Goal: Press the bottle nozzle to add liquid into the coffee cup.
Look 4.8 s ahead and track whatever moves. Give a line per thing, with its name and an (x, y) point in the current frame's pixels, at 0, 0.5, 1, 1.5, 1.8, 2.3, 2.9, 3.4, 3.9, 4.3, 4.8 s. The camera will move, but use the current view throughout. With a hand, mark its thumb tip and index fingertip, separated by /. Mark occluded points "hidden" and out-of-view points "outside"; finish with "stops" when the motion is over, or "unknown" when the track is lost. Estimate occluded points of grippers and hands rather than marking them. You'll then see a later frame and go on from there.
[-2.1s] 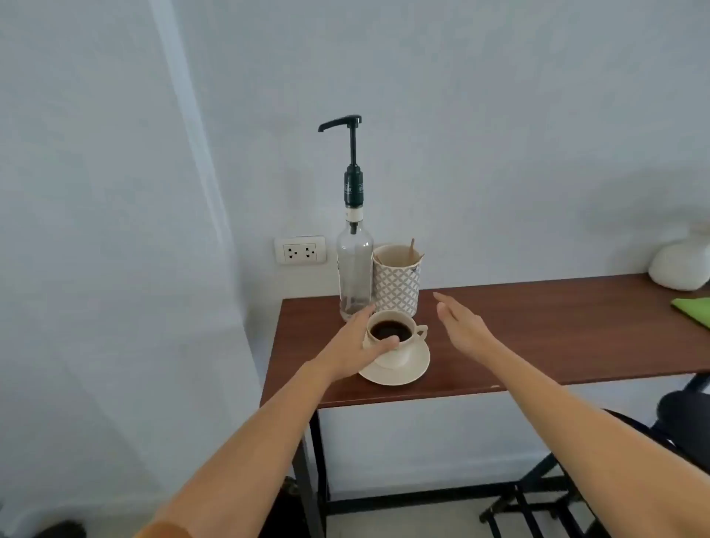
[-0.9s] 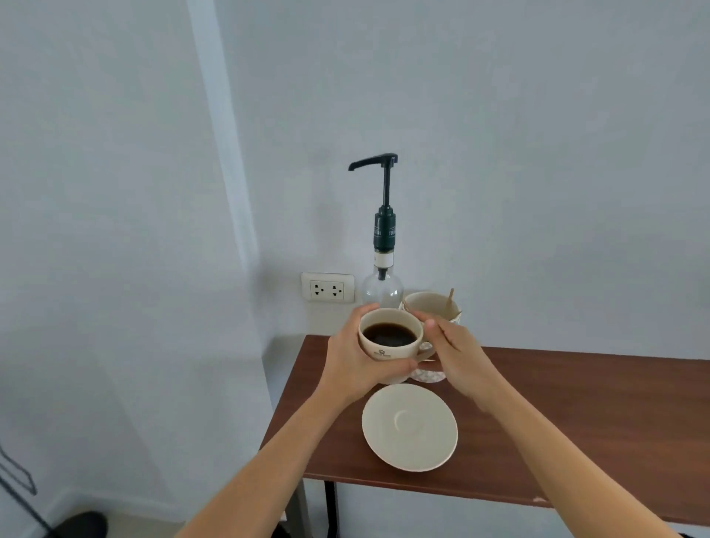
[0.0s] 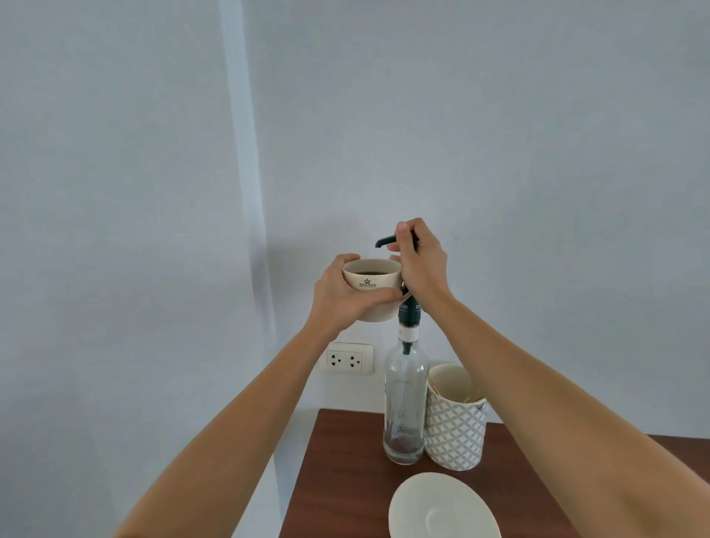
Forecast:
right hand: (403, 222)/(395, 240) (405, 227)/(399, 242) (405, 230)/(399, 245) (406, 236)/(399, 248) (406, 237)/(399, 249) (406, 238)/(398, 249) (406, 233)/(398, 244) (408, 236)/(401, 247) (408, 240)/(400, 250) (408, 243)/(399, 253) (409, 245)/(398, 255)

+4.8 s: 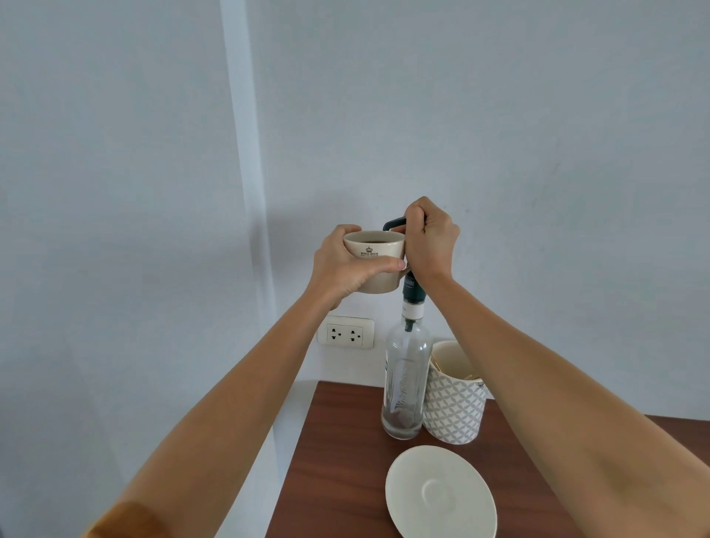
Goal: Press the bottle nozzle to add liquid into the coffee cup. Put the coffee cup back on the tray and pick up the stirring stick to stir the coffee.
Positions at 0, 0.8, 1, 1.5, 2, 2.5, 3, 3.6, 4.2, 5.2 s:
white coffee cup: (374, 258) (384, 285) (395, 325) (440, 446) (442, 473) (442, 477) stops
wooden stirring stick: hidden hidden hidden hidden hidden hidden hidden (495, 415) (455, 435) (454, 431)
dark green bottle pump nozzle: (404, 222) (414, 209) stops
left hand: (402, 262)/(361, 229) (416, 297)/(373, 251) (431, 346)/(386, 292) (476, 483)/(432, 416) (481, 517)/(434, 440) (481, 524)/(436, 441) (478, 523)/(441, 444) (465, 516)/(425, 440) stops
right hand: (417, 216)/(406, 227) (439, 254)/(426, 267) (446, 305)/(431, 321) (486, 434)/(475, 450) (483, 465)/(474, 480) (483, 469)/(474, 483) (463, 384)/(464, 367) (531, 363)/(526, 372) (449, 424)/(448, 436) (448, 419)/(455, 437)

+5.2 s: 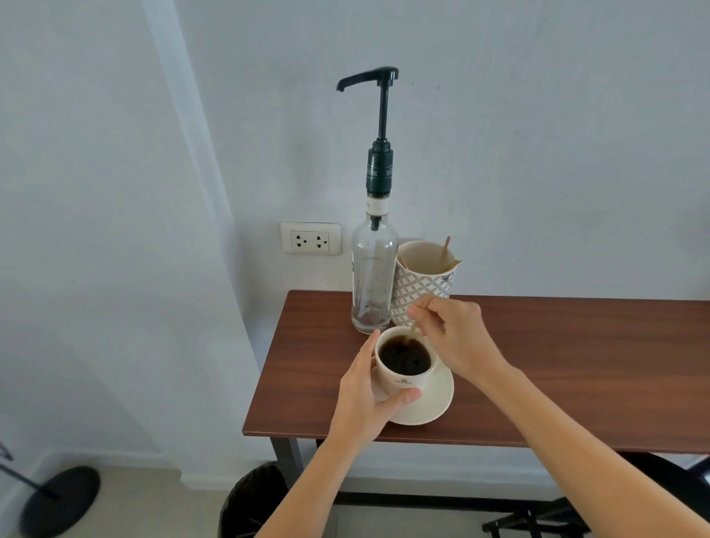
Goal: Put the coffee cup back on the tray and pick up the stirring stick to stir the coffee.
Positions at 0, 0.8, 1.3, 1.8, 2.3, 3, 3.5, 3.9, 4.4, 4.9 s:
wooden stirring stick: (417, 318) (408, 325) (417, 323) (430, 323) (430, 329) (437, 325) (434, 330) (453, 321) (478, 321) (319, 335)
left hand: (421, 387)/(387, 331) (420, 388)/(387, 332) (422, 388)/(390, 331) (421, 389)/(389, 331) (419, 388)/(387, 333) (419, 388)/(387, 332) (420, 390)/(388, 333) (421, 388)/(390, 333) (429, 400)/(393, 330) (184, 338)/(177, 317)
right hand: (412, 308)/(418, 324) (402, 316)/(403, 332) (410, 312)/(416, 329) (422, 312)/(438, 333) (421, 313)/(431, 334) (431, 309)/(436, 331) (430, 312)/(430, 330) (464, 299)/(455, 311) (493, 298)/(479, 314) (346, 321)/(325, 330)

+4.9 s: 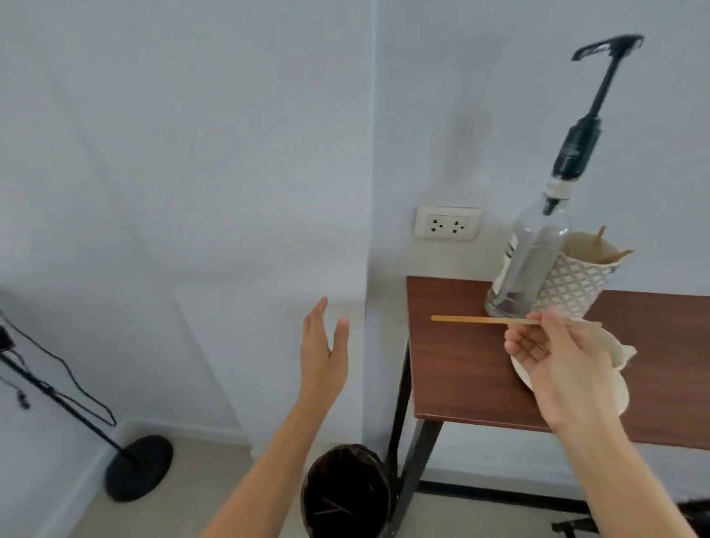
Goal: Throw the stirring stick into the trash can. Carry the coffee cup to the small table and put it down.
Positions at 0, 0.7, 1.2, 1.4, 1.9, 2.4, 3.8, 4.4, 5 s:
white coffee cup: (605, 349) (605, 349) (605, 349) (605, 349) (605, 349) (592, 383) outside hidden hidden
white saucer: (614, 384) (614, 384) (614, 384) (614, 384) (614, 384) (582, 406) outside hidden hidden
left hand: (342, 319)/(325, 298) (284, 305)/(266, 284) (322, 285)/(301, 258) (425, 309)/(408, 270) (543, 386)/(516, 353) (545, 410)/(523, 373) outside unknown
right hand: (549, 307)/(529, 316) (341, 410)/(340, 415) (376, 311)/(374, 311) (510, 329)/(500, 326) (607, 388)/(617, 376) (613, 425)/(624, 411) outside unknown

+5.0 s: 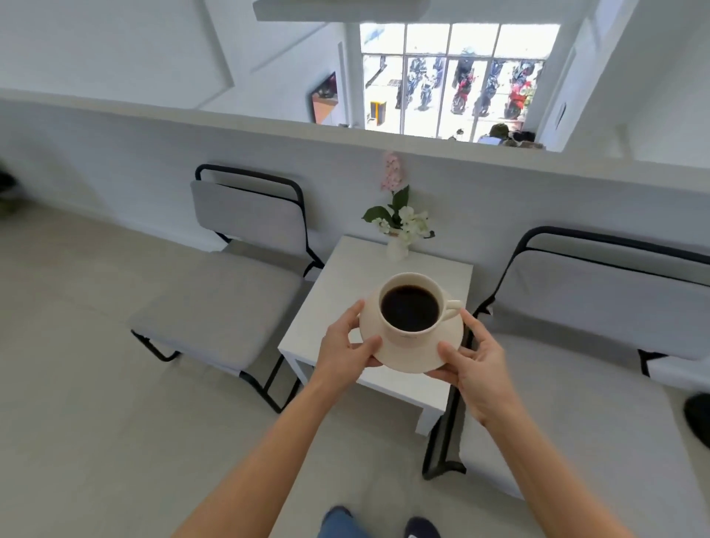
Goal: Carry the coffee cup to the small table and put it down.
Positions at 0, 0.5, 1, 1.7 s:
white coffee cup: (410, 312) (373, 275) (373, 308) (372, 324)
white saucer: (410, 329) (372, 286) (373, 316) (373, 330)
left hand: (378, 338)/(366, 297) (349, 286)/(353, 263) (357, 316)/(361, 298) (357, 333)/(356, 315)
right hand: (437, 346)/(455, 309) (385, 302)/(407, 284) (384, 328)/(401, 314) (384, 340)/(397, 327)

